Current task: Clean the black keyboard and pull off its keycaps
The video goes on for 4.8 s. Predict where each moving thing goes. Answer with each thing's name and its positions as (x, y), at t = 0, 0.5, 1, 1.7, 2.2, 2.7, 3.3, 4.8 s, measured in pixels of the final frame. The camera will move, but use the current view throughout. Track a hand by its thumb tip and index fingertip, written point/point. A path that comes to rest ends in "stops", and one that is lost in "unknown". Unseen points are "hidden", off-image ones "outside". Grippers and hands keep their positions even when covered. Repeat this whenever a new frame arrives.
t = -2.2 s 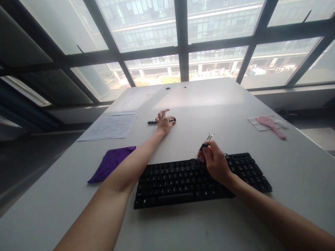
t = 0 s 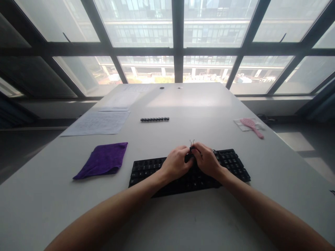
wire keycap puller: (192, 150) (194, 149) (198, 146) (199, 142) (198, 142) (199, 141) (199, 141) (203, 139)
black keycap: hidden hidden (192, 152) (194, 152) (184, 139) (176, 129) (171, 119) (171, 119)
left hand: (192, 158)/(193, 157) (194, 155)/(192, 158) (194, 153)/(197, 153) (193, 155)/(197, 148) (194, 154)/(200, 151) (176, 132)/(177, 129) (170, 121)/(171, 119) (183, 140)/(186, 139)
right hand: (193, 149)/(192, 153) (195, 149)/(194, 153) (198, 147)/(197, 151) (198, 144)/(197, 146) (198, 143)/(198, 146) (198, 142)/(198, 145) (198, 143)/(198, 145) (202, 139)/(201, 142)

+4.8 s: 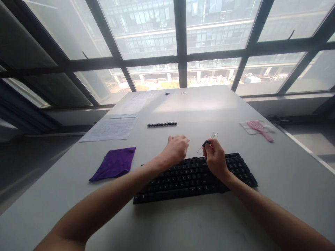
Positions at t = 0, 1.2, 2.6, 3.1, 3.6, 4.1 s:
wire keycap puller: (207, 143) (197, 152) (203, 148) (204, 146) stops
black keycap: hidden hidden (198, 158) (193, 150) (189, 143) (186, 136)
left hand: (188, 144)/(191, 143) (198, 161)/(199, 162) (198, 159)/(200, 156) (197, 158)/(201, 157) (196, 158)/(202, 155) (185, 138)/(187, 136)
right hand: (206, 144)/(206, 146) (197, 153)/(198, 157) (201, 150)/(203, 156) (201, 148)/(202, 153) stops

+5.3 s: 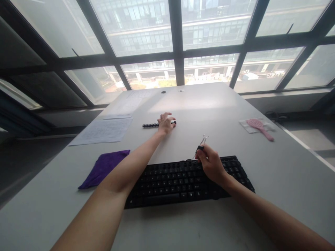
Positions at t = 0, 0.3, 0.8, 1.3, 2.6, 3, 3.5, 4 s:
left hand: (174, 125)/(175, 121) (171, 124)/(173, 120) (190, 168)/(194, 165) (200, 165)/(200, 162) (199, 159)/(202, 158) (198, 162)/(200, 154) (197, 160)/(201, 160) (200, 161)/(203, 156)
right hand: (198, 151)/(198, 157) (198, 150)/(199, 156) (201, 147)/(203, 153) (199, 150)/(203, 156) (202, 152)/(204, 158) (201, 150)/(202, 155) (200, 148)/(203, 154) (202, 146)/(203, 151)

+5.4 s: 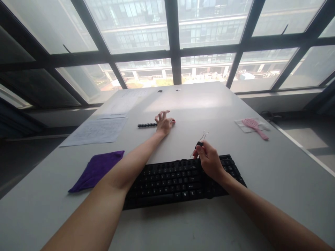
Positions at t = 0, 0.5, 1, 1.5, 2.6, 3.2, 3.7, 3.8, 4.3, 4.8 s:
black keyboard: (183, 182) (183, 182) (183, 182) (175, 182) stops
wire keycap puller: (199, 144) (200, 145) (200, 144) (196, 143) (195, 154) (201, 151) (203, 147) (202, 147) (203, 147) (205, 145)
black keycap: hidden hidden hidden hidden hidden hidden (196, 159) (197, 160) (194, 156) (191, 152)
left hand: (174, 122)/(174, 122) (174, 122)/(174, 121) (173, 119)/(173, 116) (182, 150)/(187, 149) (197, 162)/(197, 164) (198, 159)/(198, 164) (196, 160)/(200, 153) (196, 160)/(200, 155) (198, 159)/(203, 157) (195, 151)/(193, 148)
right hand: (197, 146)/(197, 152) (197, 146)/(197, 153) (198, 145)/(198, 153) (195, 144)/(196, 151) (195, 155)/(200, 161) (200, 154)/(201, 159) (201, 150)/(202, 156) (201, 149)/(203, 155) (202, 149)/(205, 156) (203, 146)/(204, 153)

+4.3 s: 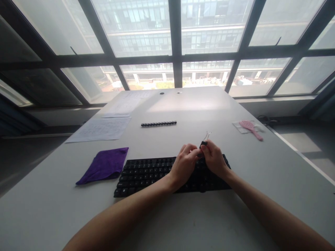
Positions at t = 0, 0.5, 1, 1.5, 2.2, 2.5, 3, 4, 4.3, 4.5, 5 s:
black keycap: (196, 150) (193, 146) (184, 131) (178, 122) stops
black keycap: hidden hidden hidden hidden hidden hidden hidden (202, 152) (203, 153) (201, 149) (196, 139)
left hand: (198, 155)/(203, 154) (196, 147)/(194, 145) (184, 131)/(186, 129) (178, 124)/(179, 123) (185, 132)/(187, 132) (193, 155)/(202, 153) (197, 157)/(200, 159) (202, 155)/(204, 154) (202, 156)/(203, 151) (202, 156)/(206, 154) (201, 155)/(205, 154)
right hand: (202, 146)/(205, 152) (203, 142)/(204, 149) (202, 143)/(203, 150) (201, 145)/(202, 151) (206, 140)/(206, 147) (204, 146)/(205, 151) (200, 149)/(204, 156) (206, 148)/(205, 153) stops

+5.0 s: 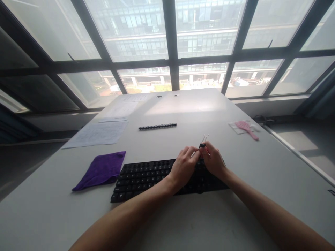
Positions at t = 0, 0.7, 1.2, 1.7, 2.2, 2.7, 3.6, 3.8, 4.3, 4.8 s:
wire keycap puller: (202, 146) (206, 143) (204, 143) (204, 144) (207, 141) (203, 145) (203, 150) (204, 148) (204, 147) (206, 144)
black keycap: (192, 141) (186, 129) (179, 123) stops
black keycap: hidden hidden hidden hidden hidden hidden hidden (201, 157) (201, 155) (193, 142)
left hand: (198, 157)/(201, 155) (186, 132)/(188, 127) (179, 126)/(180, 124) (178, 125)/(178, 122) (187, 143)/(189, 144) (200, 160)/(202, 156) (202, 158)/(201, 160) (201, 158)/(202, 159) (199, 156)/(203, 155) (200, 157)/(204, 155)
right hand: (201, 148)/(203, 153) (204, 145)/(204, 150) (202, 146)/(202, 151) (201, 146)/(202, 151) (205, 142)/(205, 148) (202, 147)/(204, 152) (202, 151)/(203, 157) (203, 150)/(204, 156) (204, 149)/(205, 154) (205, 146)/(206, 151)

